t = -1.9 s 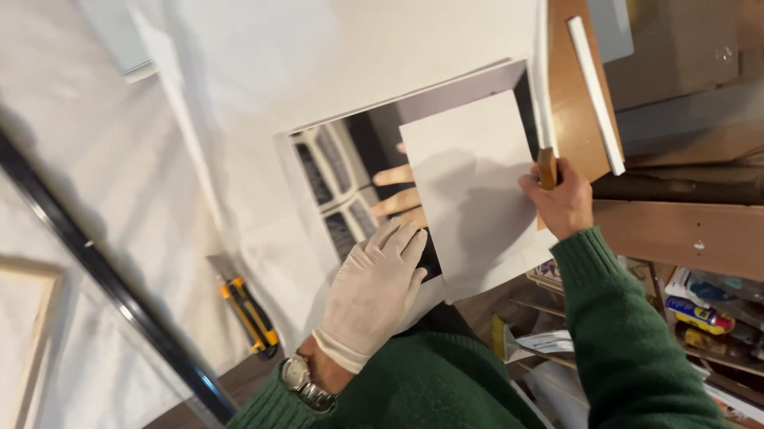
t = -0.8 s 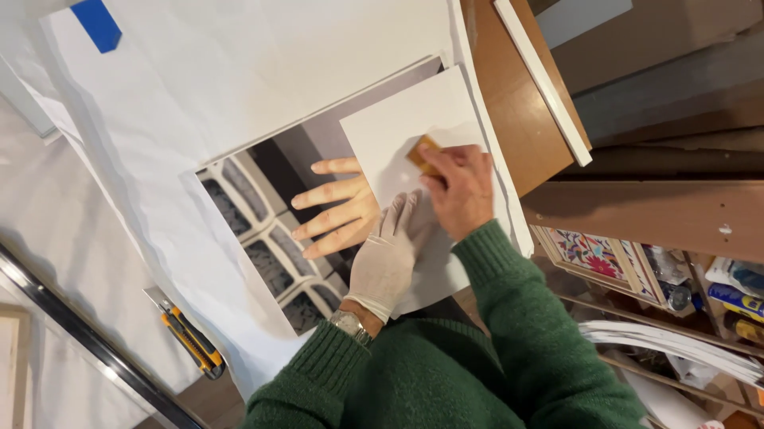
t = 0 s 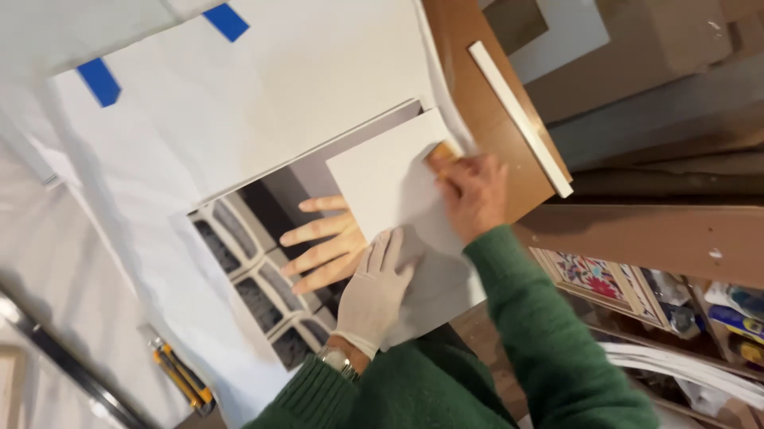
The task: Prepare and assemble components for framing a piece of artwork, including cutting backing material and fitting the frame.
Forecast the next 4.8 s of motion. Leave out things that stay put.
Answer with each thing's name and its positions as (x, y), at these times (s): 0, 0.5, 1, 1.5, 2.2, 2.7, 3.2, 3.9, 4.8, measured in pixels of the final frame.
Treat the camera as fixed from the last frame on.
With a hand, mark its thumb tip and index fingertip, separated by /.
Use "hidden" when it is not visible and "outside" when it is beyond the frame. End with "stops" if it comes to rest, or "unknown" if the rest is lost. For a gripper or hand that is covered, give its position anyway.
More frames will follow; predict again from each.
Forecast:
brown sanding block: (443, 158) (438, 157) (431, 173) (424, 195) (437, 132) (444, 118) (425, 161) (481, 238) (521, 217)
white sheet with grid backing: (406, 220) (404, 210) (401, 207) (404, 218) (413, 224) (423, 224) (425, 216) (429, 210) (422, 193)
left hand: (402, 274)/(417, 241) (402, 274)/(414, 239) (400, 272)/(415, 238) (396, 268)/(415, 233) (401, 273)/(418, 238) (400, 273)/(420, 238) (419, 274)/(425, 236) (420, 272)/(427, 229) (429, 280)/(422, 244)
right hand: (444, 173)/(443, 148) (439, 184)/(433, 163) (431, 200)/(423, 179) (426, 210)/(418, 190) (435, 160)/(430, 142) (442, 146)/(437, 124) (436, 180)/(424, 162) (497, 245)/(478, 237) (505, 225)/(520, 211)

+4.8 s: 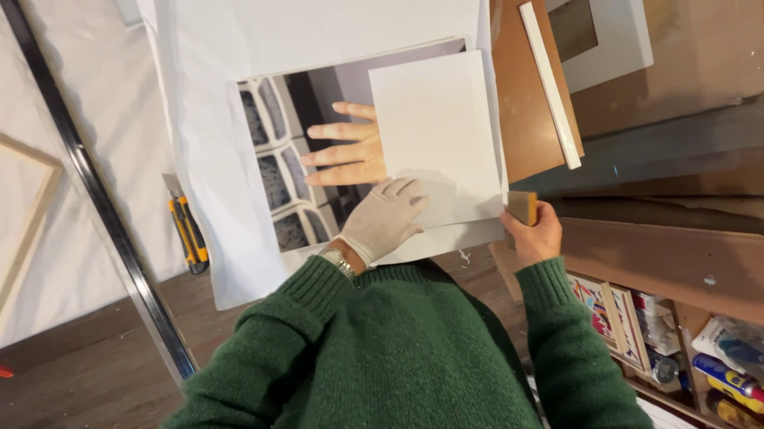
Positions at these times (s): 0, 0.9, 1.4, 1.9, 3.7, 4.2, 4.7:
brown sanding block: (522, 209) (367, 211) (194, 194) (197, 168) stops
white sheet with grid backing: (436, 141) outside outside outside (147, 91) stops
mounted photo print of a hand: (356, 145) (356, 145) (356, 145) (356, 145) (427, 126) (455, 127) (470, 123)
light wooden picture frame: hidden outside outside outside hidden hidden (322, 49)
left hand: (423, 233)/(424, 198) (32, 228)/(35, 241) (57, 353)/(57, 352) (43, 324)/(24, 309) unknown
right hand: (505, 215)/(522, 206) (356, 194)/(347, 201) (197, 219)/(205, 223) (341, 245)/(336, 247) (506, 221)/(475, 176) (531, 297)/(506, 232) (573, 239)/(537, 198)

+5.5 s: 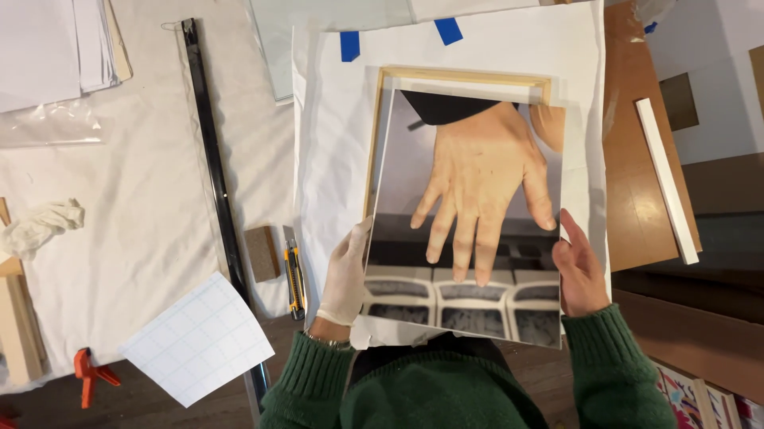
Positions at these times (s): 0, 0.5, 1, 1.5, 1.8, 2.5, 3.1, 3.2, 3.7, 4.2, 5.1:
mounted photo print of a hand: (468, 214) (464, 203) (456, 205) (458, 199) (456, 192) (473, 155) (472, 161) (474, 161) (466, 165) stops
left hand: (355, 225)/(370, 220) (357, 218)/(371, 214) (356, 214)/(368, 210) (356, 215)/(365, 211) (357, 215)/(365, 208) (358, 202)/(368, 193) (366, 190)/(373, 189) (364, 189)/(373, 188) (367, 182)/(378, 182) (367, 182)/(378, 180) (363, 186)/(376, 185)
right hand: (559, 244)/(565, 216) (547, 228)/(556, 205) (537, 231)/(546, 209) (532, 225)/(548, 201) (531, 216)/(547, 194) (573, 194)/(573, 172) (584, 189)/(568, 168) (586, 190)/(568, 169) (592, 197)/(565, 175) (587, 197)/(561, 176) (597, 199)/(555, 184)

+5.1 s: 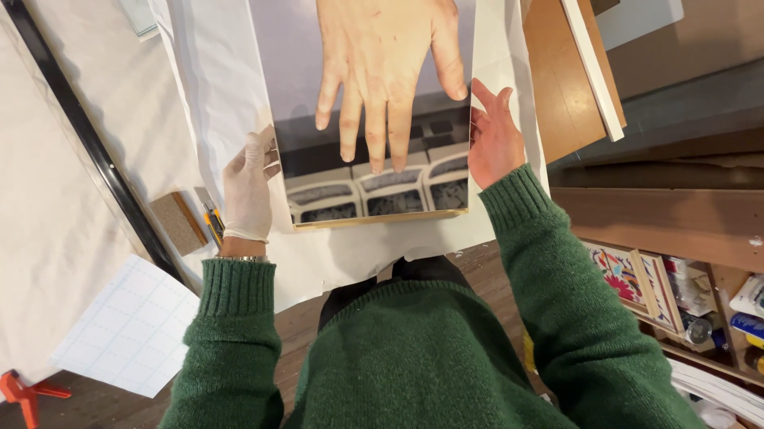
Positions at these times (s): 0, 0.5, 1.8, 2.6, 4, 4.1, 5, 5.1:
mounted photo print of a hand: (370, 89) (374, 100) (393, 78) (393, 85) (340, 105) (338, 105) (336, 96) (336, 97)
left hand: (250, 132)/(275, 130) (263, 145)/(287, 152) (299, 120)/(301, 121) (307, 132)/(308, 146) (226, 136)/(247, 131) (224, 137)/(246, 131) (227, 129)/(248, 134) (227, 131)/(248, 136)
right hand: (511, 89)/(471, 84) (502, 95)/(470, 97) (513, 60)/(490, 58) (500, 75)/(485, 75) (450, 100)/(436, 96) (445, 99)/(434, 96) (410, 116)/(436, 98) (411, 116)/(437, 98)

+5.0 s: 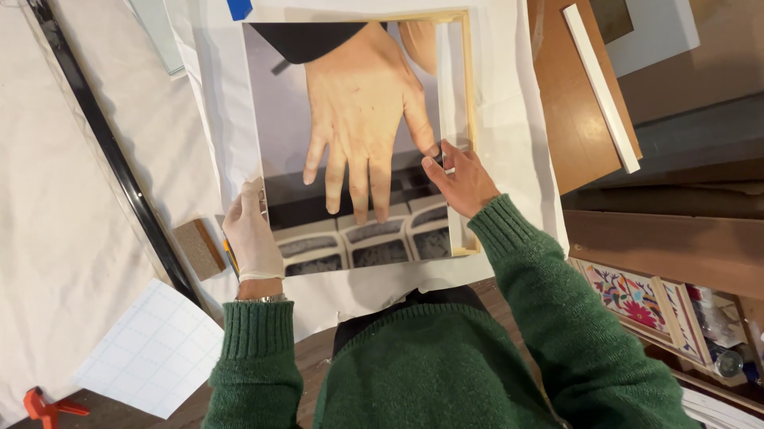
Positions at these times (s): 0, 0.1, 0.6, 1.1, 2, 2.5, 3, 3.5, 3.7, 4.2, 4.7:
mounted photo print of a hand: (352, 145) (352, 147) (348, 160) (350, 160) (364, 157) (369, 154) (369, 162) (371, 168) (375, 169) (387, 167) (386, 157)
light wooden picture frame: (384, 141) (384, 141) (384, 141) (384, 141) (384, 141) (384, 141) (384, 141) (377, 166) (381, 167) (390, 165) (391, 156)
left hand: (248, 184)/(267, 183) (248, 185)/(267, 185) (241, 197)/(263, 189) (243, 197)/(266, 191) (258, 192)/(275, 186) (274, 190)/(287, 189) (271, 222)/(264, 210) (294, 297)/(295, 281) (298, 298)/(302, 282) (312, 289)/(315, 279) (310, 285)/(312, 272)
right hand: (425, 163)/(450, 141) (426, 164)/(451, 141) (422, 167)/(447, 143) (424, 169)/(447, 146) (437, 173)/(460, 157) (443, 179)/(461, 160) (470, 200)/(480, 182) (483, 251)/(477, 236) (491, 256)/(482, 235) (493, 258)/(487, 236) (494, 251)/(495, 237)

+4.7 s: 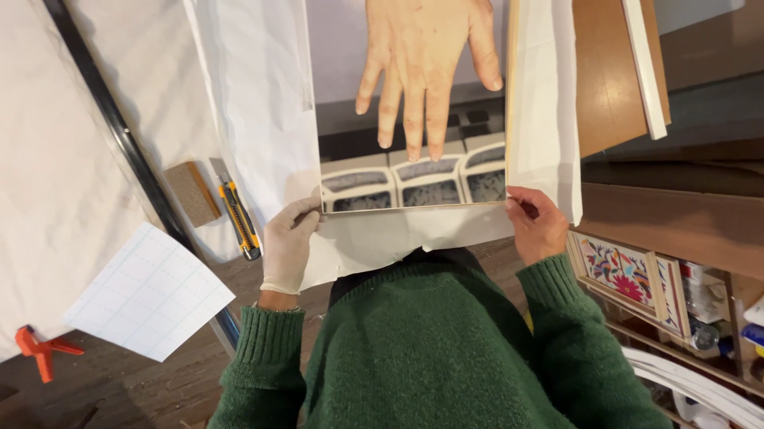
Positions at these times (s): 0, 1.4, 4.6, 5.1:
mounted photo print of a hand: (409, 86) (78, 133) hidden hidden
light wooden picture frame: (414, 88) (414, 61) outside hidden
large white protective paper: (263, 107) (263, 107) outside (3, 5)
left hand: (315, 213)/(319, 201) (169, 256)/(180, 222) unknown
right hand: (510, 202)/(512, 188) (493, 190)/(487, 179) outside outside

